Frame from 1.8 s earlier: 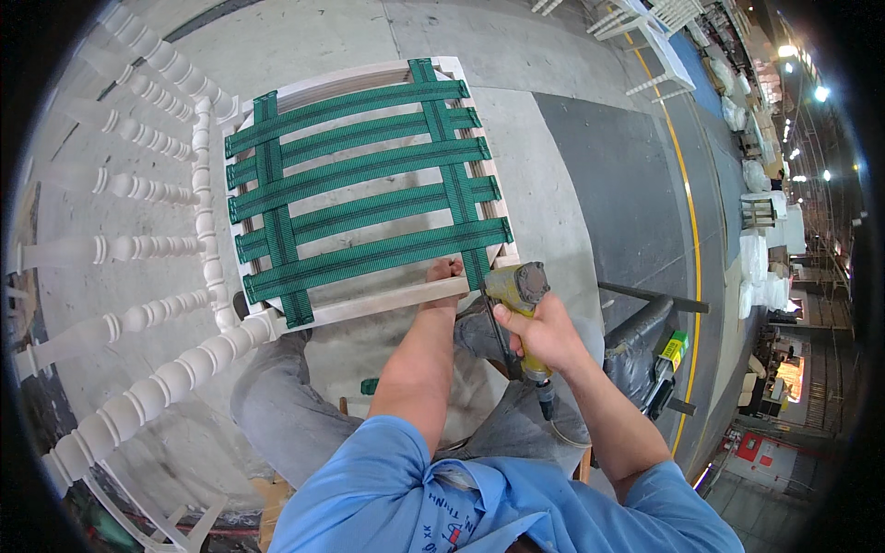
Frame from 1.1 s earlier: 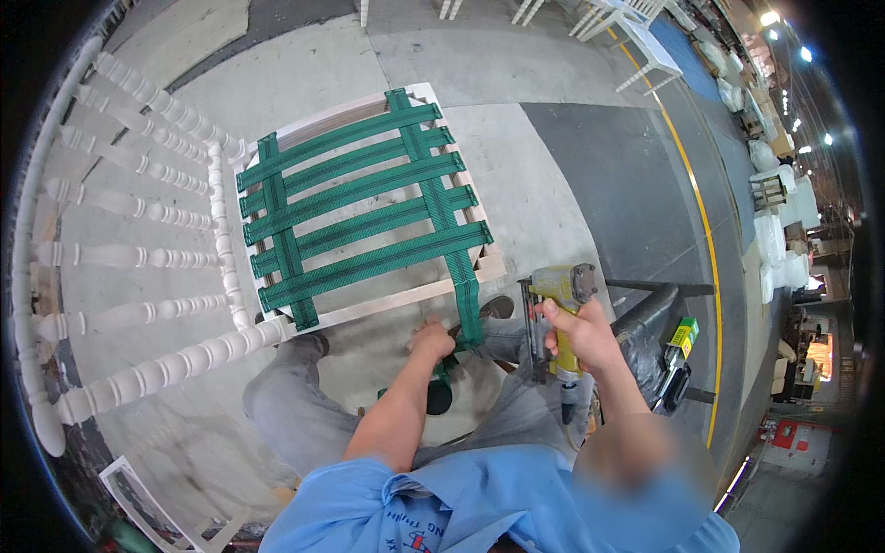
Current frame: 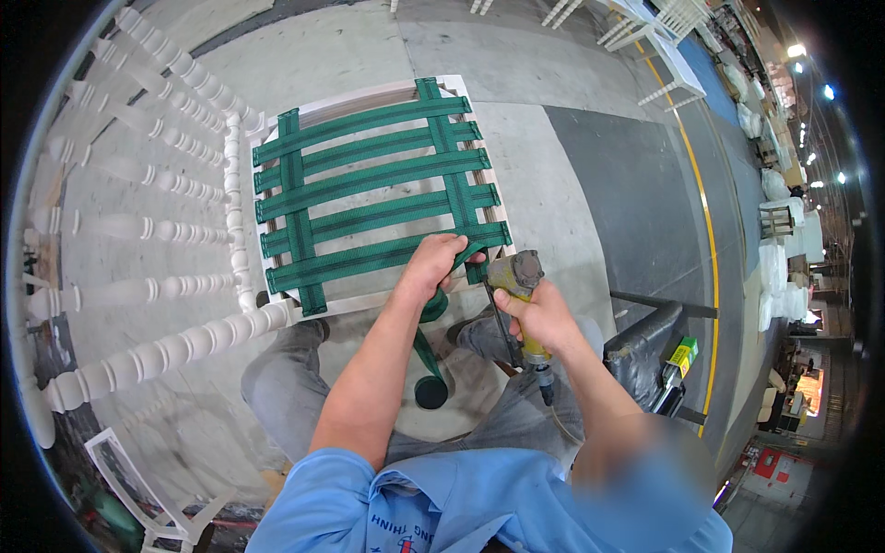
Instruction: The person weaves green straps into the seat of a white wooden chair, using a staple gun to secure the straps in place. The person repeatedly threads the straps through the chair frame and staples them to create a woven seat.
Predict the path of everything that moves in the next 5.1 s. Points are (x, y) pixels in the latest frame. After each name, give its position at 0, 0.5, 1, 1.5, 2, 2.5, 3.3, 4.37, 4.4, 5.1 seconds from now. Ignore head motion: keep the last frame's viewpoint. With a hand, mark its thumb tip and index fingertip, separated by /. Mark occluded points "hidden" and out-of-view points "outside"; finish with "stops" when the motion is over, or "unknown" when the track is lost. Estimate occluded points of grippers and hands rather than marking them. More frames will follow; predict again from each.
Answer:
yellow pneumatic staple gun: (520, 301) (533, 305) (654, 368) (643, 352) stops
red and white handled scissors: hidden hidden hidden (634, 433) (631, 448) (577, 318) (510, 287) (648, 430) stops
long green webbing strap: (440, 290) (436, 289) (454, 293) (445, 279) (446, 291) (469, 289) (460, 300) (422, 296) (419, 299) (415, 257)
left hand: (465, 237)/(477, 248) (463, 236)/(473, 246) (462, 286)/(452, 261) (454, 280)/(439, 255) (458, 289)/(448, 278) (468, 253)/(468, 263) (461, 271)/(462, 276) (409, 291)/(412, 299) (409, 283)/(413, 290) (397, 213)/(422, 201)
right hand: (495, 291)/(504, 300) (517, 293)/(519, 298) (668, 350)/(655, 352) (637, 400)/(636, 405) (626, 450)/(639, 440) (564, 332)/(571, 300) (501, 299)/(497, 270) (645, 373)/(657, 364) (639, 364)/(651, 353) (417, 346)/(399, 335)

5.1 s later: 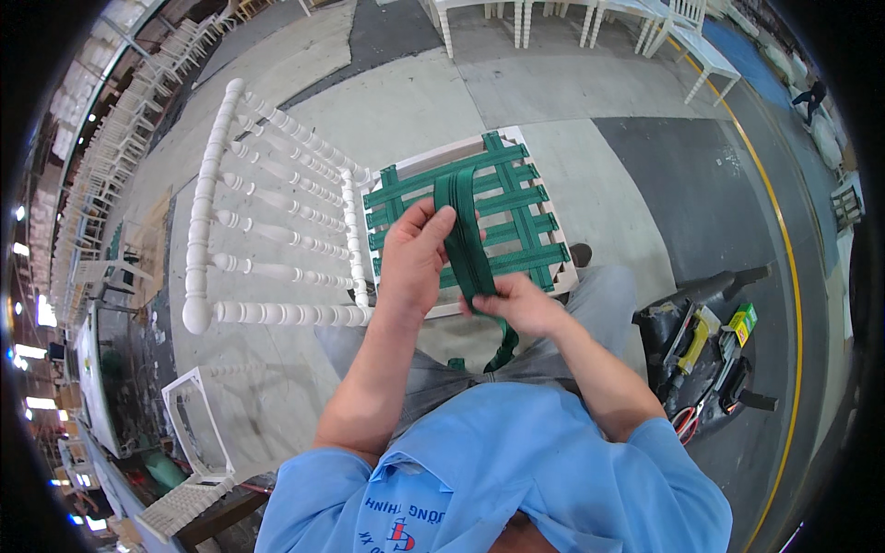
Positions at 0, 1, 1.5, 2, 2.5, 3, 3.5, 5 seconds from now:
long green webbing strap: (463, 242) (481, 301) (470, 239) (461, 225) (467, 234) (458, 202) (457, 186) (444, 166)
left hand: (443, 212)/(458, 207) (471, 286)/(478, 277) (452, 240)/(457, 236) (434, 216)/(444, 209) (444, 221)/(451, 222) (445, 188)/(450, 192) (446, 187)/(447, 187) (435, 152)/(437, 157)
right hand: (472, 307)/(462, 303) (469, 267)/(479, 268) (471, 223)/(471, 216) (461, 209)/(469, 210) (458, 199)/(467, 205) (459, 183)/(467, 192) (451, 169)/(463, 174) (448, 157)/(450, 153)

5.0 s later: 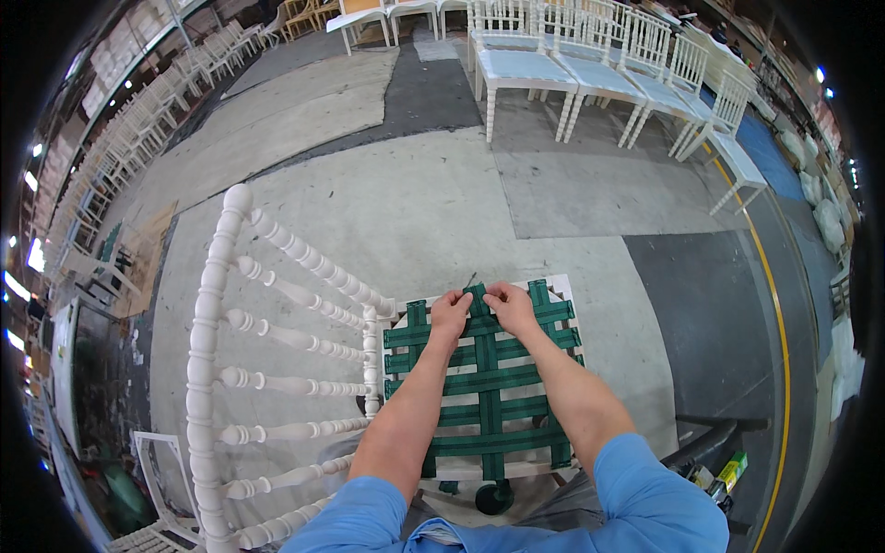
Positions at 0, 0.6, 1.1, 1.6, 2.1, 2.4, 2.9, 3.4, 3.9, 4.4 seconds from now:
yellow pneumatic staple gun: (701, 478) (701, 478) (701, 478) (701, 478) (701, 478) (697, 490) (640, 384) (499, 308) (493, 307) (486, 310)
long green webbing strap: (478, 307) (482, 320) (483, 320) (489, 373) (490, 373) (490, 373) (494, 381) (498, 388) stops
left hand: (472, 291)/(472, 294) (475, 307)/(469, 302) (479, 321)/(474, 299) stops
right hand: (485, 298)/(487, 291) (488, 304)/(488, 302) (482, 293)/(484, 293) (601, 312)/(602, 303) (682, 502)/(681, 503) (686, 495)/(691, 491) (642, 361)/(640, 357) (484, 285)/(491, 293) (479, 288)/(486, 296) (472, 292)/(481, 299)

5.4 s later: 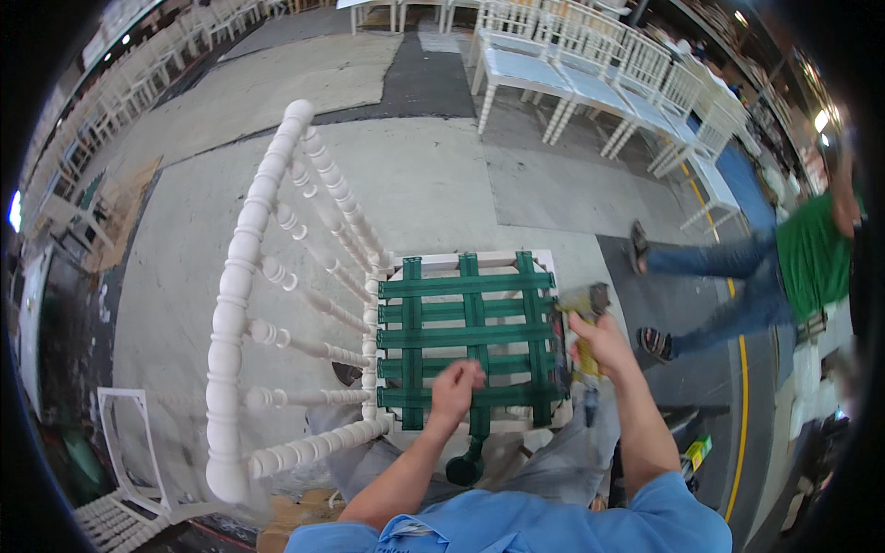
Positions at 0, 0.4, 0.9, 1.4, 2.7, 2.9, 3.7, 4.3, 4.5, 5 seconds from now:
yellow pneumatic staple gun: (584, 336) (665, 480) (653, 463) (656, 476) stops
long green webbing strap: (478, 408) (478, 408) (469, 412) (471, 418) (471, 418) (471, 419) (475, 413) (463, 414) (464, 421) (462, 441)
left hand: (472, 367)/(478, 365) (461, 417)/(447, 424) (473, 404)/(468, 411) (471, 407)/(468, 411) (483, 415)/(464, 402) (486, 418)/(461, 404) (485, 415)/(458, 404) (474, 434)/(471, 438) (460, 416)/(473, 422) (448, 414)/(461, 415)
right hand: (569, 316)/(568, 317) (662, 458)/(659, 459) (664, 452)/(660, 459) (602, 435)/(606, 423) (465, 423)/(472, 419) (462, 413)/(468, 400) (488, 396)/(470, 397) (488, 379)/(473, 376) stops

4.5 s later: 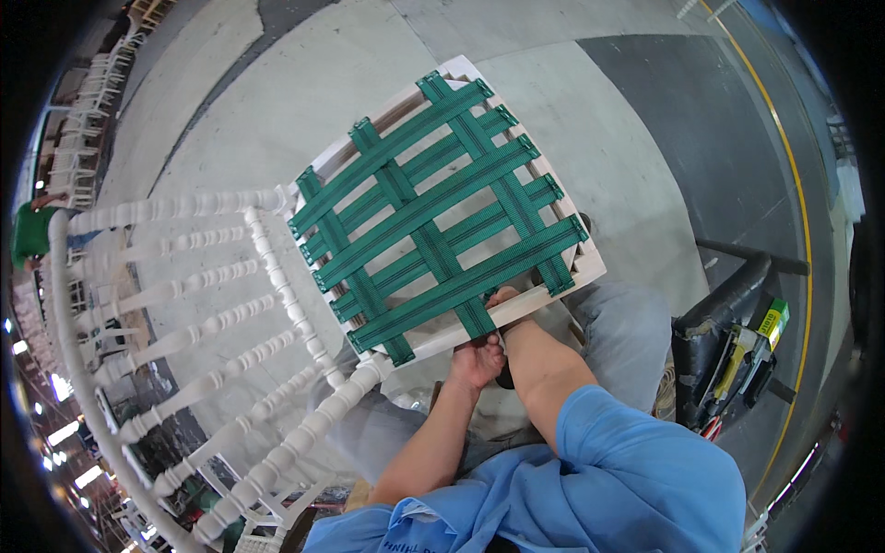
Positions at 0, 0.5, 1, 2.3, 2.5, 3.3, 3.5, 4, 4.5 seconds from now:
yellow pneumatic staple gun: (734, 362) (734, 362) (734, 362) (685, 366) (593, 347) (534, 339) (526, 345) (588, 353) (563, 343)
long green webbing strap: (480, 329) (489, 357) (499, 324) (489, 294) (499, 297) (504, 290) (504, 290) (507, 305) (478, 335)
left hand: (475, 322)/(492, 326) (467, 318)/(481, 315) (476, 297)/(486, 293) (475, 266)/(485, 263) (490, 267)/(500, 265) (497, 282)/(506, 280) (502, 282)/(506, 278) (515, 317)/(514, 317) (474, 324)/(486, 324)
right hand: (503, 261)/(482, 263) (502, 254)/(483, 258) (512, 306)/(510, 324) (674, 362)/(677, 335) (555, 355)/(565, 337) (490, 341)/(506, 339) (482, 348)/(503, 347) (555, 346)/(560, 341) (529, 341)/(537, 339)

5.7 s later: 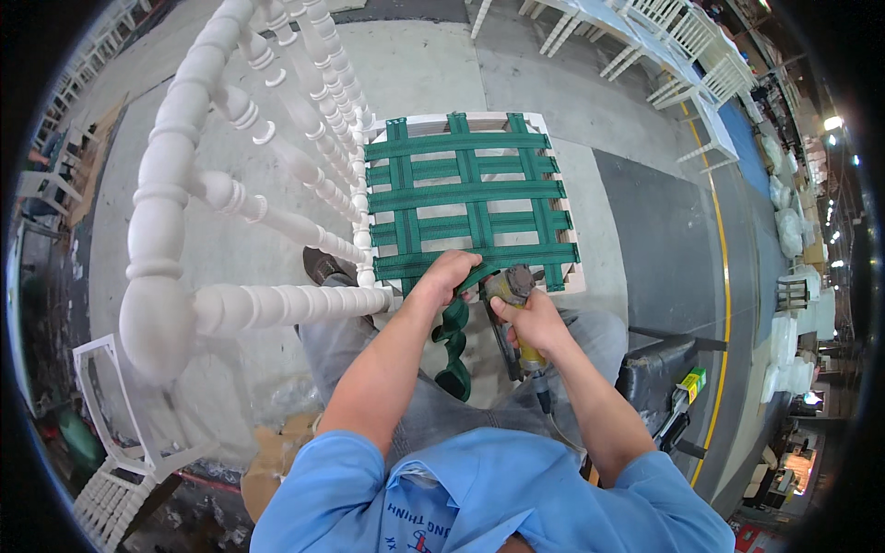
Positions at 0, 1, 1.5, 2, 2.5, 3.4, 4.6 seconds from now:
yellow pneumatic staple gun: (514, 315) (662, 396) stops
red and white handled scissors: (633, 455) (633, 455) (640, 454) (640, 369) (535, 288) (673, 426) (688, 475)
long green webbing strap: (459, 301) (457, 305) (456, 301) (474, 294) (472, 292) (452, 303) (541, 264)
left hand: (480, 253)/(488, 263) (468, 298)/(461, 286) (461, 294)/(458, 292) (477, 266)/(481, 277) (477, 266)/(483, 277) (458, 288)/(459, 282) (530, 234)/(537, 234)
right hand: (495, 298)/(502, 301) (664, 374)/(651, 382) (626, 455)/(635, 453) (615, 377)/(630, 351) (532, 310)/(524, 286) (652, 412)/(665, 417) (486, 374)/(496, 314)

